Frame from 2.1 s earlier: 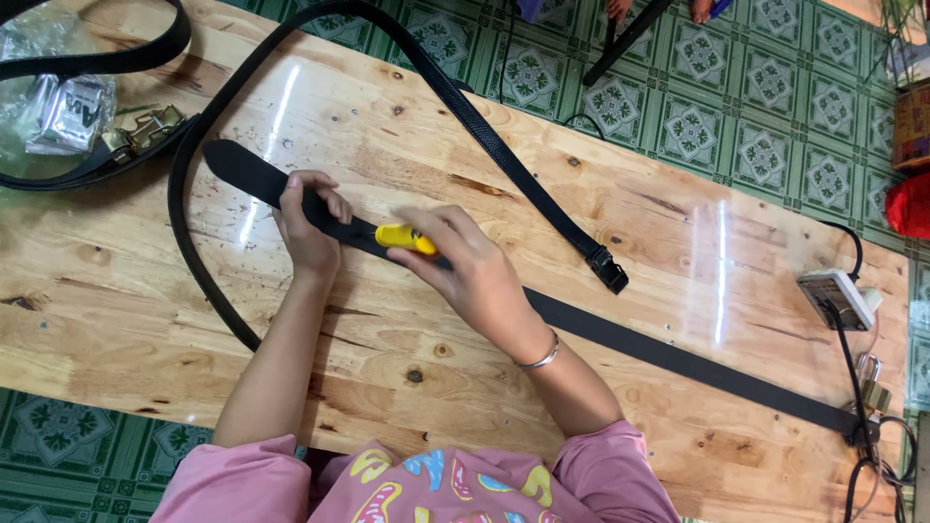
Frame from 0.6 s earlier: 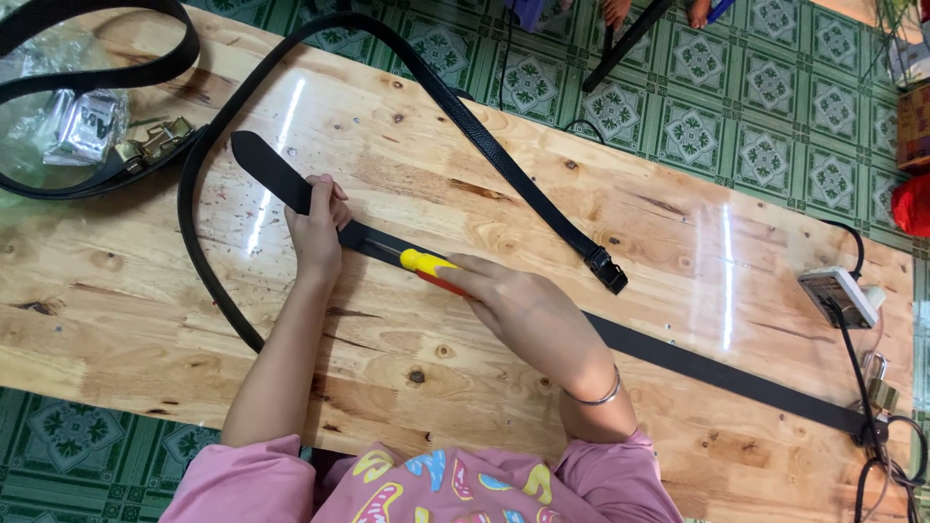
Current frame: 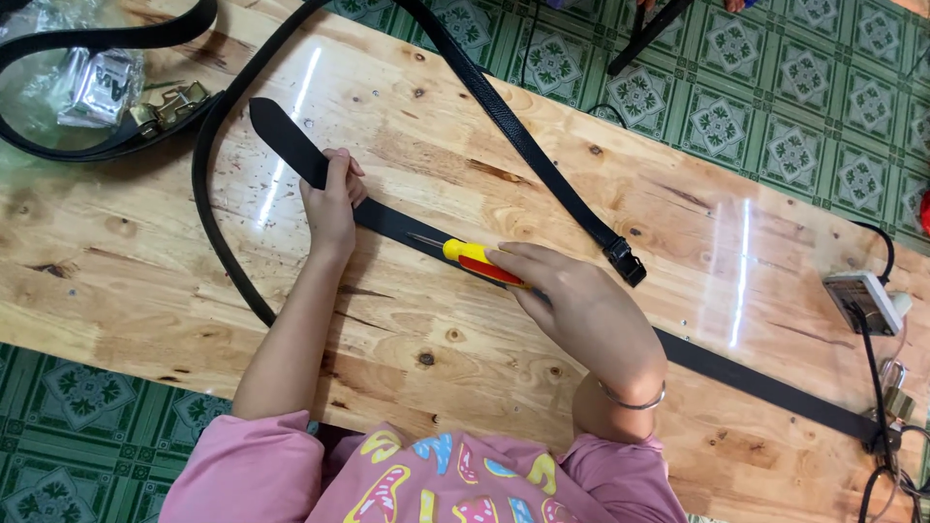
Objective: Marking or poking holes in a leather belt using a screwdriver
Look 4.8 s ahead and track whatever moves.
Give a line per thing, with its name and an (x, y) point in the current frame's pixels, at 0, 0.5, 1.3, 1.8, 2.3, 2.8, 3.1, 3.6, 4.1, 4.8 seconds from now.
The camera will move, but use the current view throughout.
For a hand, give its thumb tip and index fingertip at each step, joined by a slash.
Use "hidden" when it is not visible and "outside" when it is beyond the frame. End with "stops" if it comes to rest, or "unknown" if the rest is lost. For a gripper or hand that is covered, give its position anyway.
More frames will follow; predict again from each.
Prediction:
yellow and red screwdriver: (471, 257) (462, 253) (474, 250) (486, 254) (493, 255) (448, 251) (446, 248) (463, 257) (465, 256) (457, 226)
right hand: (519, 288)/(488, 259) (511, 287)/(477, 260) (468, 269)/(446, 249) (483, 274)/(455, 254) (486, 273)/(460, 254) (443, 266)/(417, 247) (437, 264)/(412, 245) (464, 274)/(432, 255) (456, 275)/(432, 254) (433, 222)/(435, 212)

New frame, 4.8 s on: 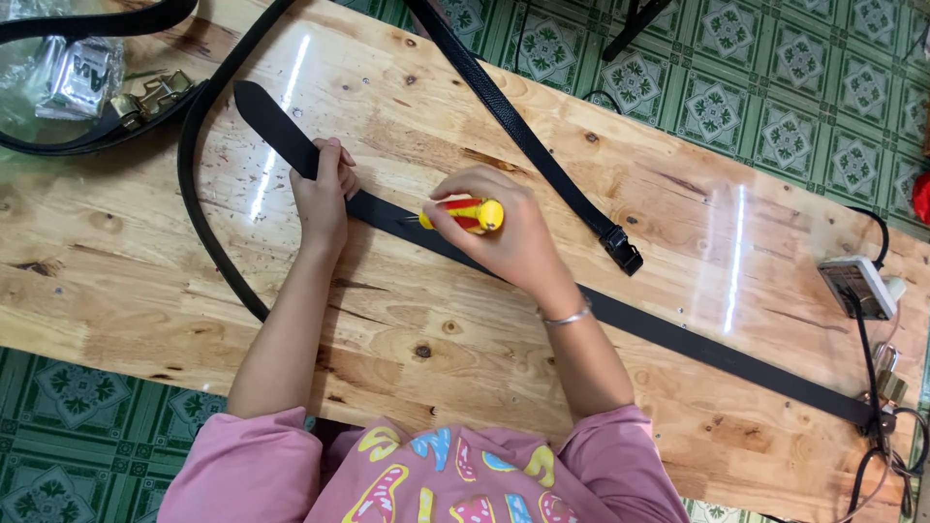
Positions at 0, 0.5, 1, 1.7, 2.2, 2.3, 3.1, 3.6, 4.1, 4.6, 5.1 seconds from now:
yellow and red screwdriver: (455, 215) (432, 224) (424, 253) (462, 236) (460, 252) (457, 250) (432, 249) (447, 238) (461, 239) (470, 248) (487, 248)
right hand: (431, 211)/(432, 201) (420, 233)/(413, 213) (412, 263)/(394, 241) (459, 255)/(435, 231) (456, 270)/(429, 251) (449, 267)/(425, 245) (425, 264)/(397, 244) (442, 256)/(413, 231) (458, 261)/(427, 235) (469, 268)/(435, 244) (486, 269)/(453, 247)

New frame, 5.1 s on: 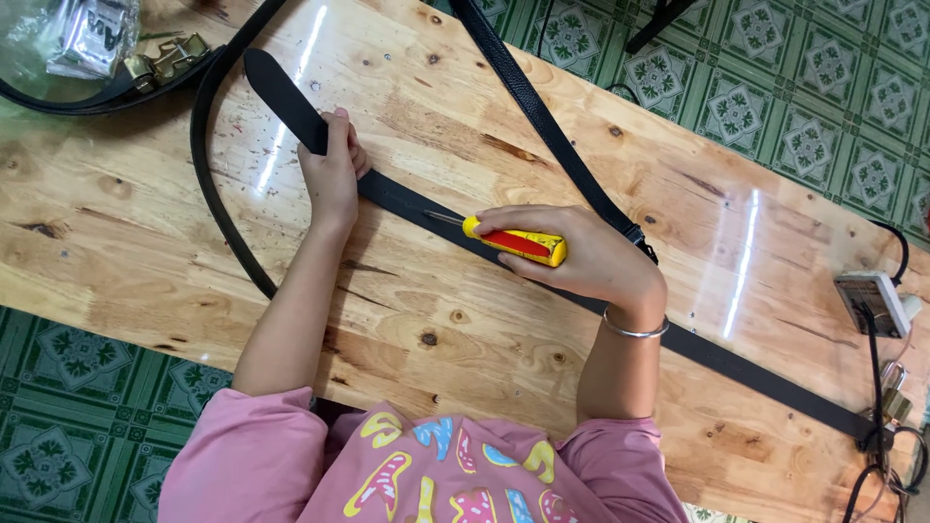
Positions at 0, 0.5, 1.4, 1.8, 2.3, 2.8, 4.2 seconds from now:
yellow and red screwdriver: (506, 238) (546, 255) (692, 305) (691, 306) (693, 317) (693, 317) (700, 321)
smooth black leather belt with pointed tip: (542, 276) (527, 262) (517, 252) stops
left hand: (339, 108)/(354, 147) (344, 107)/(349, 144) (358, 113)/(354, 146) (359, 111)/(358, 146) (352, 111)/(348, 150) stops
right hand: (503, 260)/(470, 235) (537, 276)/(510, 247) (741, 306)/(728, 299) (738, 307)/(729, 300) (729, 313)/(749, 311) (735, 315)/(747, 320) (747, 316)/(752, 320)

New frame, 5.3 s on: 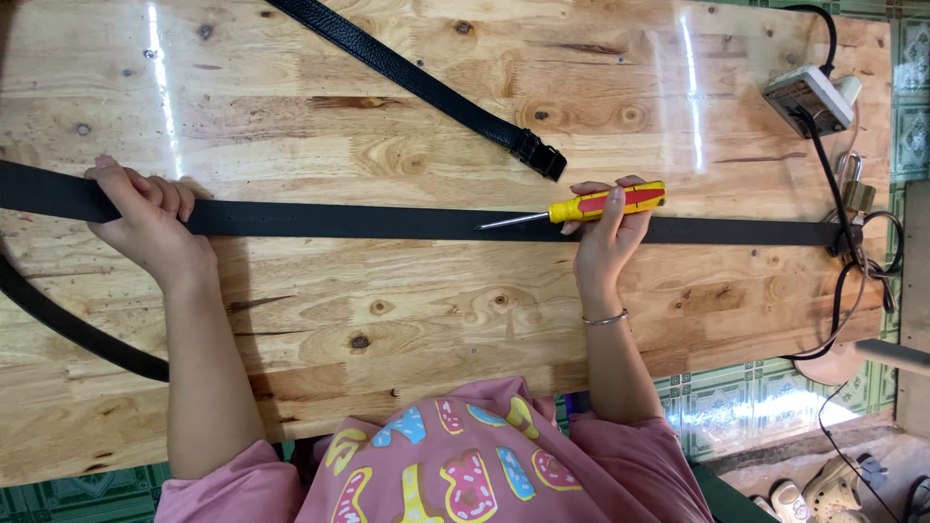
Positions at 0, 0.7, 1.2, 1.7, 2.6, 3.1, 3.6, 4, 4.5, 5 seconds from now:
yellow and red screwdriver: (578, 209) (584, 214) (600, 213) (583, 215) (606, 219) (738, 241) (785, 278) (781, 251) (795, 240) (791, 236)
smooth black leather belt with pointed tip: (404, 222) (403, 224) (404, 224) (404, 223) (405, 225) (430, 228) (438, 227) stops
left hand: (104, 158)/(137, 202) (105, 160)/(138, 203) (106, 161)/(135, 204) (110, 160)/(139, 203) (112, 163)/(139, 207) (120, 167)/(142, 207) (118, 167)/(143, 207) (120, 169)/(145, 210) stops
right hand: (621, 190)/(618, 184) (624, 194)/(628, 194) (642, 194)/(645, 195) (626, 197)/(629, 193) (646, 201)/(651, 202) (809, 256)/(787, 241) (848, 294)/(829, 277) (813, 245)/(828, 232) (795, 215)/(834, 224) (793, 212)/(845, 219)

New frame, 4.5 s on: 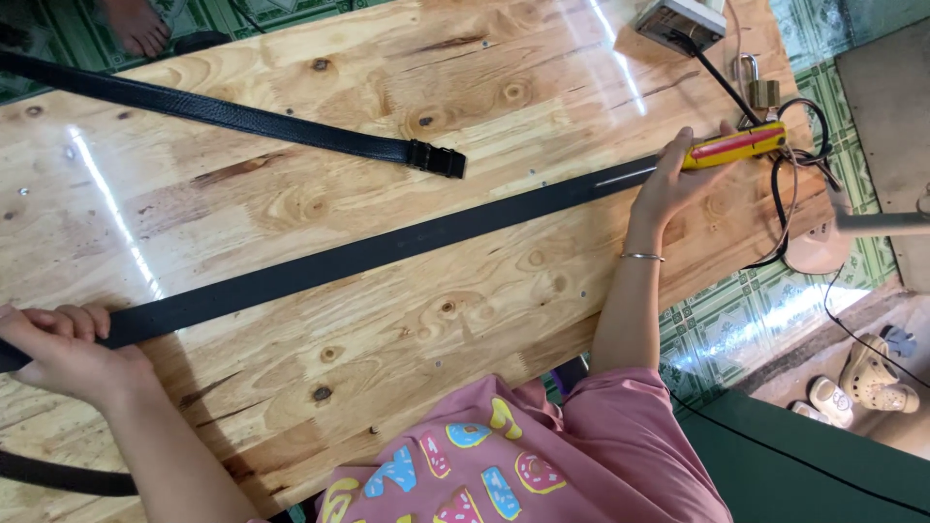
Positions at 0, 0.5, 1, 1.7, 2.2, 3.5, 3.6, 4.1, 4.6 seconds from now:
yellow and red screwdriver: (697, 155) (696, 153) (707, 159) (705, 168) (675, 152) (674, 151) (675, 152) (686, 156) (694, 158)
smooth black leather belt with pointed tip: (363, 254) (366, 255) (365, 256) (365, 255) (365, 256) (366, 253) (367, 253) (366, 254) (327, 266)
right hand: (689, 133)/(726, 129) (689, 129)/(737, 120) (706, 136)/(753, 131) (708, 142)/(747, 139) (670, 129)/(699, 116) (657, 141)/(680, 133) (657, 141)/(678, 134) (673, 139)/(691, 138) (686, 143)/(719, 142)

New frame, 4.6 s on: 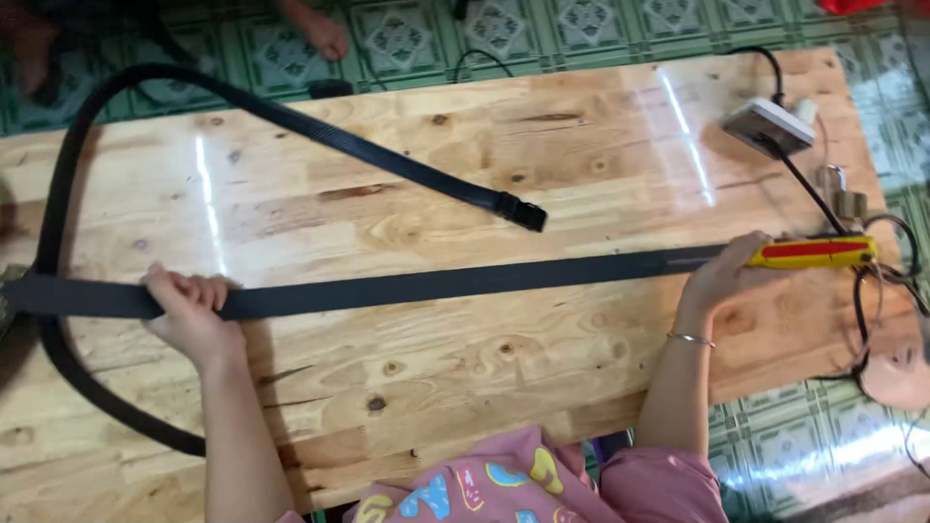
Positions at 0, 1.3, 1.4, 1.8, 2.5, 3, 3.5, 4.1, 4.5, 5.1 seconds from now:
yellow and red screwdriver: (773, 254) (604, 429) (584, 423) (571, 393) (602, 332) (601, 328) (603, 339) (615, 346) (599, 346) (596, 327)
smooth black leather belt with pointed tip: (407, 288) (367, 376) (361, 370) (349, 346) (326, 348) (326, 352) (331, 356) (333, 357) (332, 362) (326, 355)
left hand: (159, 265)/(180, 300) (365, 333)/(327, 288) (358, 340)/(311, 291) (346, 339)/(299, 289) (359, 358)/(325, 298) (358, 361)/(331, 306) (363, 369)/(336, 310) (358, 369)/(330, 308) (361, 374)/(332, 316) (351, 367)/(322, 306)
right hand: (766, 238)/(801, 243) (574, 447)/(568, 398) (558, 448)/(556, 403) (563, 428)/(557, 372) (624, 358)/(580, 321) (622, 343)/(580, 318) (621, 351)/(587, 331) (650, 367)/(601, 342) (615, 359)/(577, 343) (617, 343)/(578, 322)

